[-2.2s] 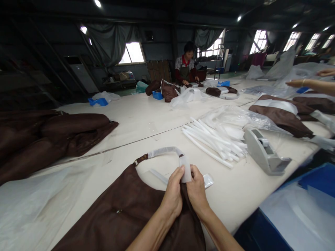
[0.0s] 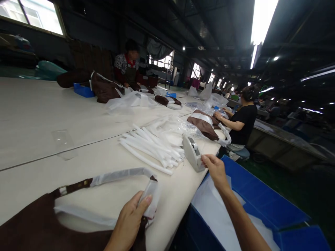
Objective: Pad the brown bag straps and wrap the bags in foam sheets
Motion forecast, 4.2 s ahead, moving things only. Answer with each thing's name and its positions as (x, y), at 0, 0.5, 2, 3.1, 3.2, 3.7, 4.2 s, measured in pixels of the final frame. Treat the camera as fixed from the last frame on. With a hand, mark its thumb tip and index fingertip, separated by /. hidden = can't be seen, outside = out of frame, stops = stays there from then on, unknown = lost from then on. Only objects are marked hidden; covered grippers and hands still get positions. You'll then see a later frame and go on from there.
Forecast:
brown shoulder bag: (47, 234) (36, 227) outside outside outside outside outside
small white foam pad: (151, 198) (148, 197) (149, 203) (145, 204) (146, 204) (152, 205) (151, 202)
left hand: (153, 195)/(151, 207) (151, 194)/(151, 204) (152, 201)/(153, 205) (144, 198)/(153, 203) (144, 199)/(154, 200) (151, 202)/(156, 188) (151, 202)/(152, 192)
right hand: (201, 157)/(199, 160) (201, 151)/(201, 155) (155, 202)/(163, 206) (145, 204)/(142, 206) (146, 203)/(141, 206) (144, 204)/(147, 203) unknown

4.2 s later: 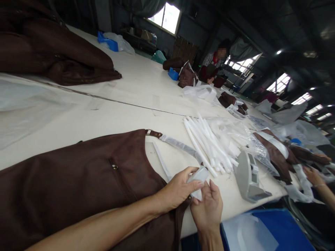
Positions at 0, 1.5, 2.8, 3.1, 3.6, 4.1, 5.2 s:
brown shoulder bag: (84, 188) (123, 185) (155, 192) (161, 188) (159, 187) (112, 221) (96, 224)
small white foam pad: (198, 182) (188, 178) (190, 178) (206, 187) stops
small white foam pad: hidden hidden hidden hidden hidden (203, 175) (163, 170)
left hand: (205, 183)/(203, 175) (152, 133)/(150, 130) unknown

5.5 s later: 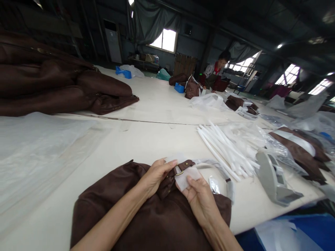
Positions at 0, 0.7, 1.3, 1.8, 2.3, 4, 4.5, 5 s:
brown shoulder bag: (152, 216) (154, 223) (156, 220) (163, 214) (163, 214) (191, 194) stops
small white foam pad: (186, 176) (184, 176) (185, 169) (185, 168) (185, 171) (186, 160) stops
left hand: (179, 161)/(176, 159) (183, 168)/(184, 164) (189, 174)/(191, 169) (186, 177)/(187, 169) (186, 177)/(186, 171) (191, 162)/(184, 162) stops
right hand: (189, 175)/(189, 164) (199, 186)/(200, 176) (188, 174)/(192, 176) (188, 173)/(193, 173) (193, 177)/(186, 171) (294, 177)/(296, 184) (298, 180)/(300, 185) (290, 195)/(296, 207)

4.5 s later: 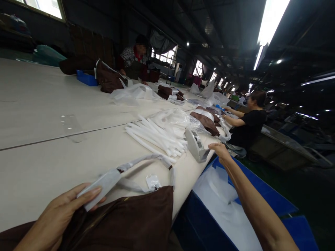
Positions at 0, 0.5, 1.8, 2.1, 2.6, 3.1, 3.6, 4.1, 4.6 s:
brown shoulder bag: (115, 227) (117, 229) outside outside outside outside outside outside outside
small white foam pad: (172, 178) (172, 178) (172, 178) (172, 178) (172, 178) (172, 178) (172, 178) (172, 178) (127, 131)
small white foam pad: (101, 188) (98, 190) (102, 194) (100, 195) (95, 197) (105, 196) (101, 190) (78, 184) outside
left hand: (104, 186)/(100, 190) (105, 187)/(99, 192) (93, 201)/(96, 202) (94, 196)/(95, 204) (92, 195)/(102, 195) (101, 194)/(111, 185) (98, 188)/(98, 200) (77, 186)/(80, 194) outside
right hand: (207, 144)/(209, 147) (206, 157)/(210, 163) (101, 198)/(108, 208) (102, 200)/(106, 210) (94, 202)/(96, 206) (99, 196)/(99, 201) (123, 181)/(124, 186) (167, 228)/(175, 204) (146, 164)/(153, 152)

